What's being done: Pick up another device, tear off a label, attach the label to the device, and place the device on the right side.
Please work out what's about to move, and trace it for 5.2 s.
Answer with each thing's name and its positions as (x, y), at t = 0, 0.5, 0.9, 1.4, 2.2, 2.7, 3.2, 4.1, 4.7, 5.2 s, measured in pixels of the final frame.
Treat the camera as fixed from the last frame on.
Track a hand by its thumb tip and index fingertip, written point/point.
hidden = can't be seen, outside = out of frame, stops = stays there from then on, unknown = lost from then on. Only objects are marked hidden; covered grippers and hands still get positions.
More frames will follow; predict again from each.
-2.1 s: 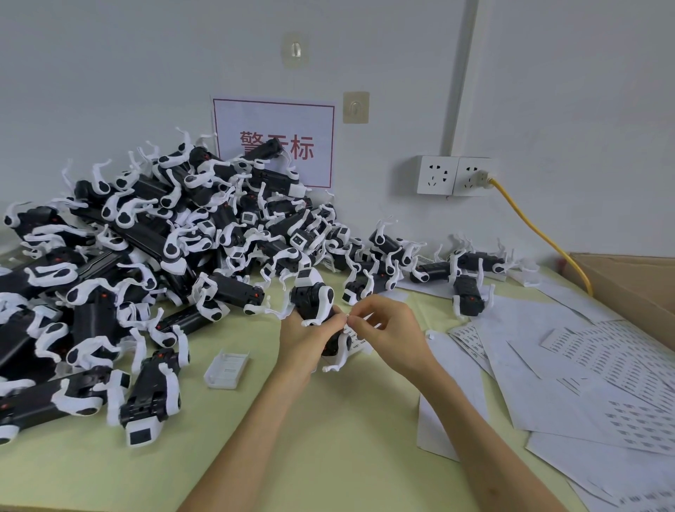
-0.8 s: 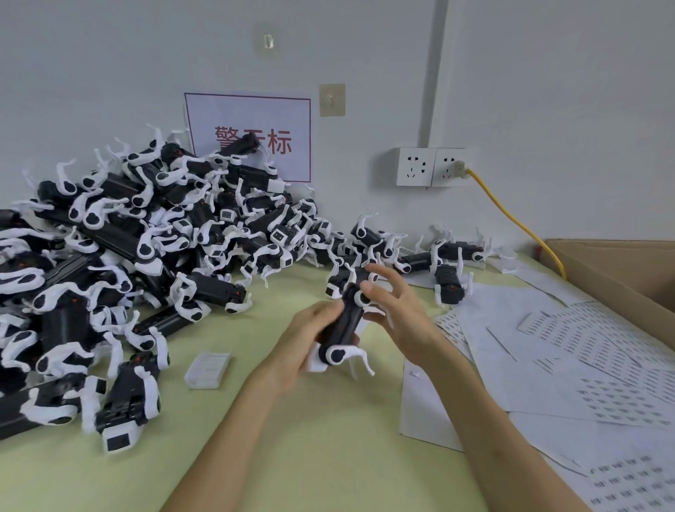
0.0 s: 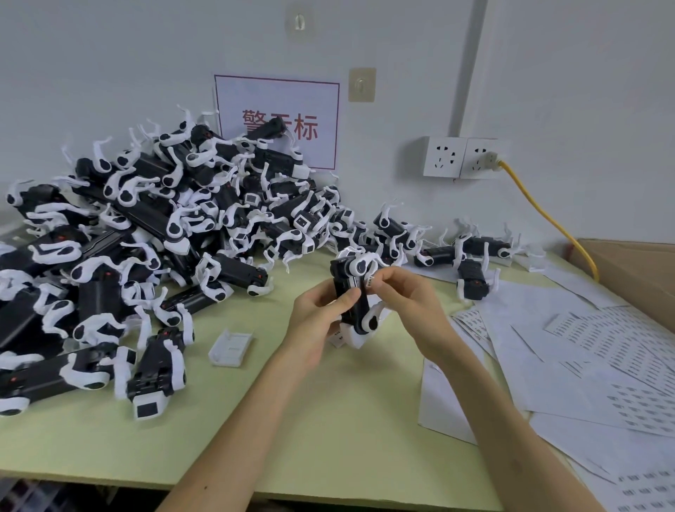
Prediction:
black and white robot dog toy: (355, 295) (356, 300) (357, 301) (355, 301) (355, 299) (346, 303) (341, 308) (341, 306) (338, 311) (350, 304)
left hand: (358, 292)/(363, 285) (361, 295)/(353, 290) (364, 296)/(353, 289) (362, 297)/(351, 289) (365, 299)/(355, 290) (341, 279)/(368, 293) (339, 284)/(359, 301) (336, 274)/(358, 296) (333, 290)/(352, 304) (352, 292)/(369, 301)
right hand: (372, 281)/(370, 289) (369, 285)/(369, 294) (371, 285)/(371, 294) (370, 286)/(372, 295) (368, 291)/(377, 300) (381, 276)/(389, 295) (379, 277)/(387, 295) (379, 280)/(386, 296) (380, 280)/(387, 297) (386, 276)/(377, 264)

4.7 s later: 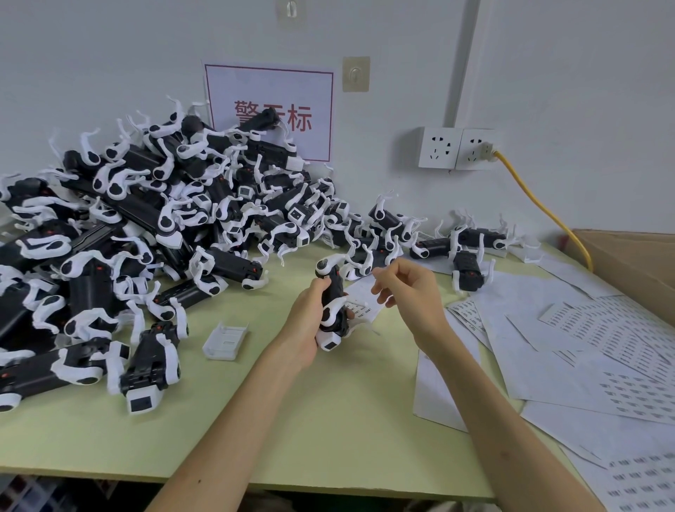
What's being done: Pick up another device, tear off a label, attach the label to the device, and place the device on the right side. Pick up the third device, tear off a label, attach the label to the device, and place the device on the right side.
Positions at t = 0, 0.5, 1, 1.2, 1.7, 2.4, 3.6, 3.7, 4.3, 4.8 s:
black and white robot dog toy: (333, 303) (345, 296) (362, 300) (398, 275) hidden hidden hidden hidden hidden hidden
black and white robot dog toy: hidden hidden hidden hidden hidden hidden (295, 256) (300, 267) (338, 284) (400, 249)
left hand: (328, 282)/(347, 297) (347, 284)/(364, 293) (319, 268)/(360, 288) (296, 272)/(319, 284) (310, 277)/(332, 290) (237, 183)/(198, 128) (290, 233)/(294, 240) (308, 236)/(314, 247) (290, 230)/(314, 236) (329, 259)/(352, 272)
right hand: (375, 272)/(381, 289) (380, 268)/(371, 255) (391, 286)/(378, 283) (427, 271)/(421, 275) (495, 265)/(477, 250) (389, 294)/(381, 281) (379, 298)/(370, 297) (373, 297)/(364, 291) (349, 277)/(332, 280) (409, 252)/(397, 254)

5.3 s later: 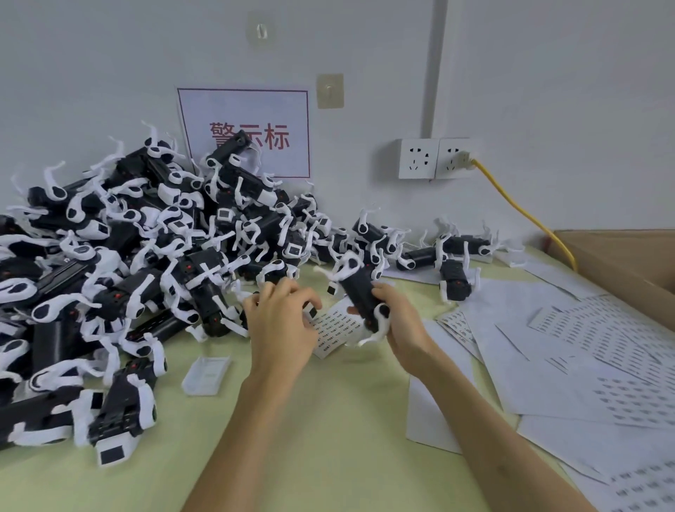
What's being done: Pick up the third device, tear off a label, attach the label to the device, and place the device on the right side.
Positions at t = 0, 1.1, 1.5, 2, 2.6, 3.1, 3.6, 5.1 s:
black and white robot dog toy: (361, 295) (341, 279) (351, 275) (341, 293) (337, 300) (318, 302) (314, 311) (320, 307)
small white label sheet: (336, 328) (336, 328) (336, 328) (336, 328) (336, 328) (336, 328) (367, 309) (361, 338)
left hand: (297, 326)/(319, 308) (322, 291)/(346, 312) (322, 289)/(334, 308) (341, 289)/(356, 292) (342, 293)/(356, 296) (327, 278)/(345, 295) (347, 310)/(345, 307) (343, 317)/(344, 322)
right hand: (375, 292)/(361, 290) (344, 290)/(345, 257) (356, 280)/(357, 254) (350, 287)/(346, 270) (351, 294)/(337, 279) (361, 313)/(350, 298) (354, 312)/(357, 292) (348, 312)/(346, 315)

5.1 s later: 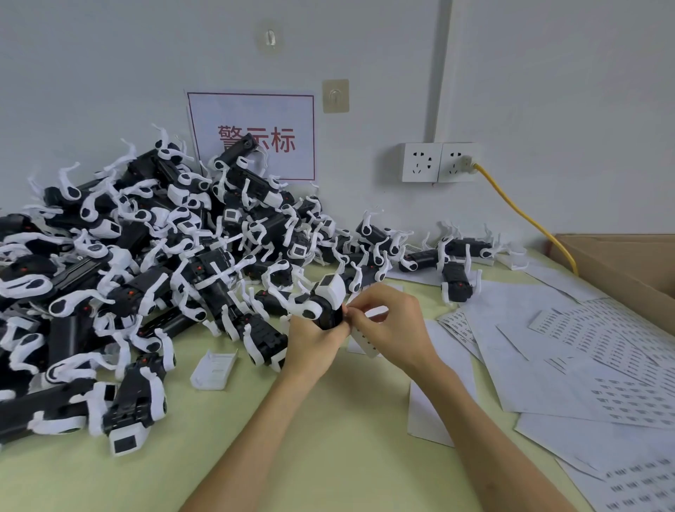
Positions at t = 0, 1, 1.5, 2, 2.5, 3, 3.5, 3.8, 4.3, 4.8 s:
black and white robot dog toy: (325, 306) (331, 313) (324, 311) (334, 316) (327, 313) (338, 316) (342, 317) (336, 314) (314, 295) (317, 289)
small white label sheet: (364, 336) (377, 339) (386, 352) stops
left hand: (346, 316)/(348, 320) (354, 325)/(349, 326) (354, 315)/(355, 310) (365, 324)/(358, 320) (359, 317)/(359, 311) (358, 332)/(351, 334) (369, 330)/(361, 324) (374, 310)/(361, 313) (305, 280)/(325, 286) (313, 273)/(349, 277)
right hand: (352, 311)/(349, 314) (371, 298)/(367, 303) (373, 299)/(369, 280) (366, 291)/(365, 294) (371, 291)/(360, 290) (365, 302)/(361, 302) (371, 292)/(370, 297) (383, 283)/(384, 272) (322, 332)/(360, 255) (334, 308)/(366, 256)

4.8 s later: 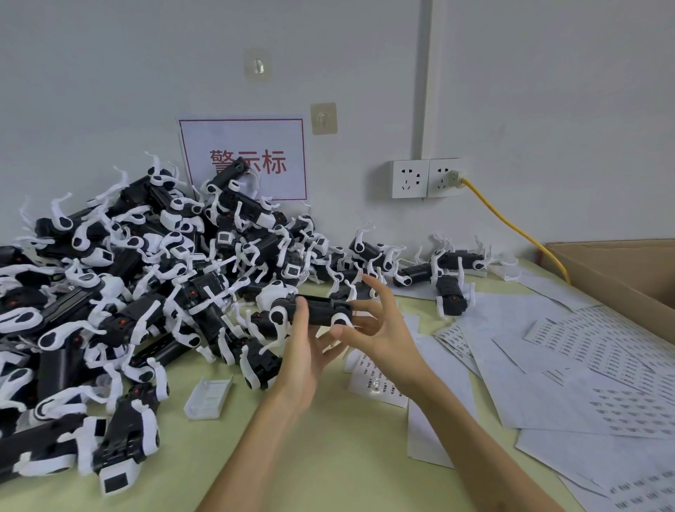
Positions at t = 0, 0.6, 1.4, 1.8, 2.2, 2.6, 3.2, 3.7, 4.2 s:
black and white robot dog toy: (311, 310) (378, 324) (336, 323) (344, 334) stops
left hand: (306, 295)/(343, 296) (331, 315)/(353, 324) (338, 317)/(350, 312) (337, 319)/(342, 312) (343, 319)/(327, 301) (346, 320)/(323, 300) stops
right hand: (329, 329)/(359, 275) (398, 278)/(365, 296) (369, 299)/(369, 303) (356, 311)/(355, 318) stops

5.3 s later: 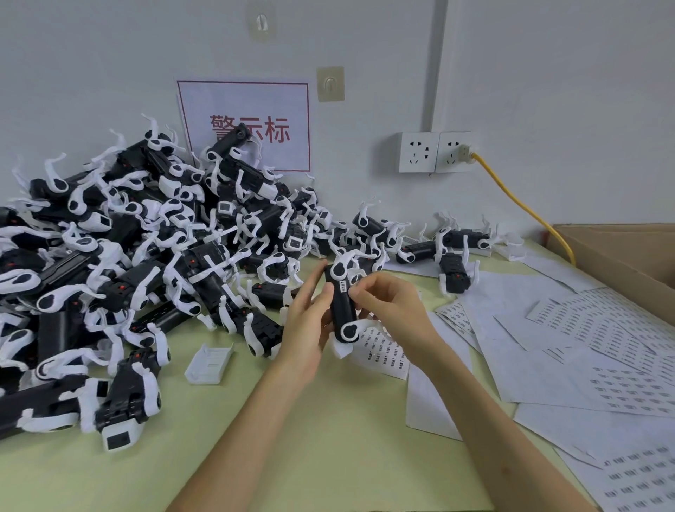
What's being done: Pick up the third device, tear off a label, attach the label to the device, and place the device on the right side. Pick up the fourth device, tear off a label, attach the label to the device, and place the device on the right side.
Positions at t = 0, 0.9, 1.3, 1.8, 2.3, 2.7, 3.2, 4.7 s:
black and white robot dog toy: (343, 303) (342, 316) (337, 316) (346, 315) (343, 328) (357, 345) (621, 216) hidden
black and white robot dog toy: (263, 331) (263, 331) (263, 331) (263, 331) (263, 331) (263, 331) (263, 331) (318, 304)
left hand: (335, 284)/(335, 260) (352, 306)/(345, 281) (342, 293)/(349, 286) (343, 296)/(355, 279) (353, 296)/(371, 312) (372, 307)/(392, 332) (312, 286)/(342, 299) (288, 285)/(292, 281)
right hand: (349, 290)/(354, 297) (352, 291)/(351, 304) (351, 290)/(350, 305) (375, 280)/(370, 291) (378, 277)/(356, 275) (372, 308)/(359, 311) (575, 267)/(551, 248) (336, 330)/(352, 260)

